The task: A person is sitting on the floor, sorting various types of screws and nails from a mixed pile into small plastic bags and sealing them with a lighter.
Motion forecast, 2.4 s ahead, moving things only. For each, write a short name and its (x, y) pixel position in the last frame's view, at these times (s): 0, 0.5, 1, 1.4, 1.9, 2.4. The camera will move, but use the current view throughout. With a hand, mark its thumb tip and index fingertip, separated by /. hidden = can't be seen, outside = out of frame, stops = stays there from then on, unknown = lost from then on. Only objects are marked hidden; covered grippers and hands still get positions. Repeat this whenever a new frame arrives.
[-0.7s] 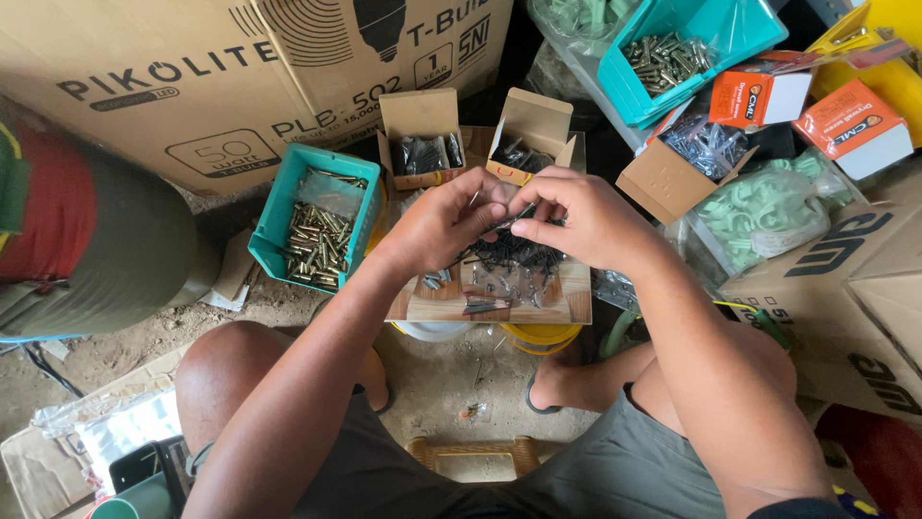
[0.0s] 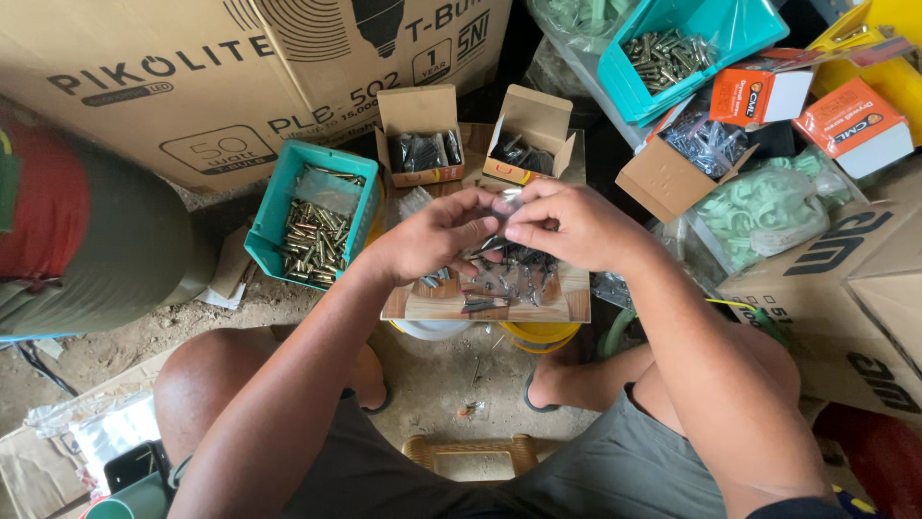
small clear plastic bag with screws: (498, 223) (489, 177) (527, 117) (509, 117) (482, 156) (489, 155)
left hand: (494, 223)/(507, 215) (464, 172)/(483, 174) (516, 111)/(529, 117) (505, 130)/(501, 125) (463, 149)/(478, 157) (466, 145)/(481, 159)
right hand: (509, 229)/(505, 229) (519, 186)/(521, 188) (510, 218)/(522, 212) (506, 221)/(511, 213) (511, 223)/(515, 222) (557, 135)/(551, 126)

